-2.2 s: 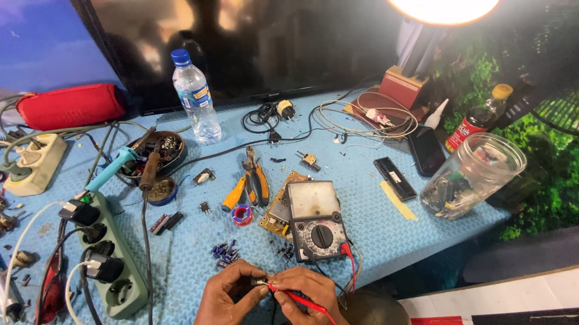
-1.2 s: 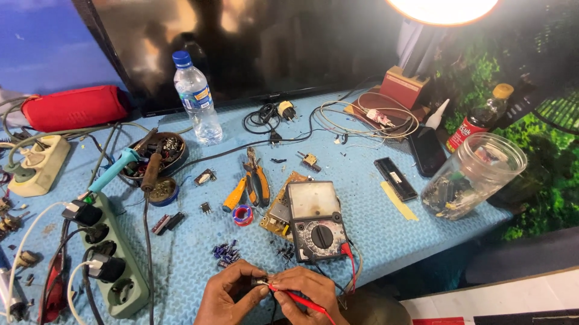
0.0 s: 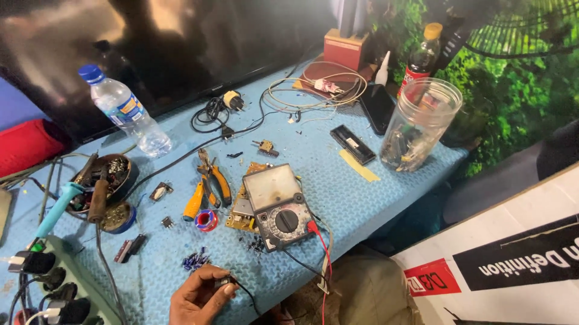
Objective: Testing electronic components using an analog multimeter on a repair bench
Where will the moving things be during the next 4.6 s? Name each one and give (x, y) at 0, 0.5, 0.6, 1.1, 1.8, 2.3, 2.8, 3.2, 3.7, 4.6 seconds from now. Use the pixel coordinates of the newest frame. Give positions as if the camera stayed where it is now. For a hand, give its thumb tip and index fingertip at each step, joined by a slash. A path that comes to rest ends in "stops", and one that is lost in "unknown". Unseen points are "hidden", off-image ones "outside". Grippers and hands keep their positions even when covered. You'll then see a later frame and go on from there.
small dark electronic component: (223, 282) (223, 281) (222, 282) (227, 283) (218, 284) (216, 284) (212, 288) (211, 287) (208, 277) (213, 275)
red multimeter probe: hidden hidden hidden (247, 309) (250, 298) (252, 295) (258, 284) (263, 281) stops
black multimeter test lead: (244, 289) (245, 289) (245, 291) (244, 296) (232, 299) (231, 299) (233, 305) (237, 284) (237, 282) (239, 279)
left hand: (231, 285)/(228, 275) (232, 285)/(228, 275) (231, 285)/(228, 275) (233, 286)/(230, 279) (224, 287)/(222, 277) (224, 287)/(222, 277) (217, 290)/(218, 280) (208, 284)/(215, 267) (211, 281)/(211, 252) (209, 284)/(219, 257)

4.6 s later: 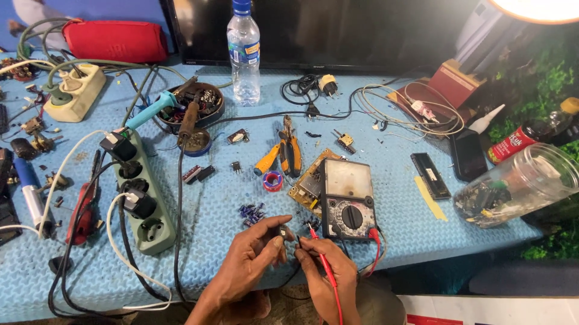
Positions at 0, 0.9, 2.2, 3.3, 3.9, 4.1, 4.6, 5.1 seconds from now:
small dark electronic component: (284, 233) (290, 240) (291, 245) stops
red multimeter probe: (324, 259) (326, 260) (327, 266) (333, 272) (324, 271) stops
black multimeter test lead: (299, 247) (300, 264) (303, 268) (303, 266) (299, 269) stops
left hand: (281, 239)/(292, 220) (290, 247)/(296, 227) (292, 252)/(299, 237) stops
right hand: (298, 253)/(300, 237) (301, 254)/(302, 241) (303, 254)/(303, 242) (317, 257)/(310, 238) (309, 260)/(304, 247) stops

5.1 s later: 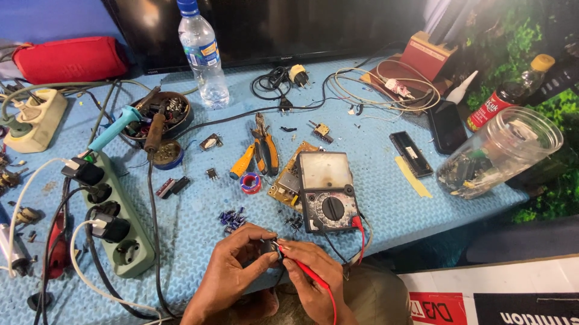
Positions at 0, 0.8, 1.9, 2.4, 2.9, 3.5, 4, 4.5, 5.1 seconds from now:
right hand: (286, 260)/(282, 250) (286, 260)/(282, 249) (284, 255)/(285, 244) (286, 254)/(286, 245) (287, 254)/(285, 245) (288, 254)/(286, 244) (296, 256)/(290, 239) (288, 260)/(284, 246) (287, 258)/(282, 245)

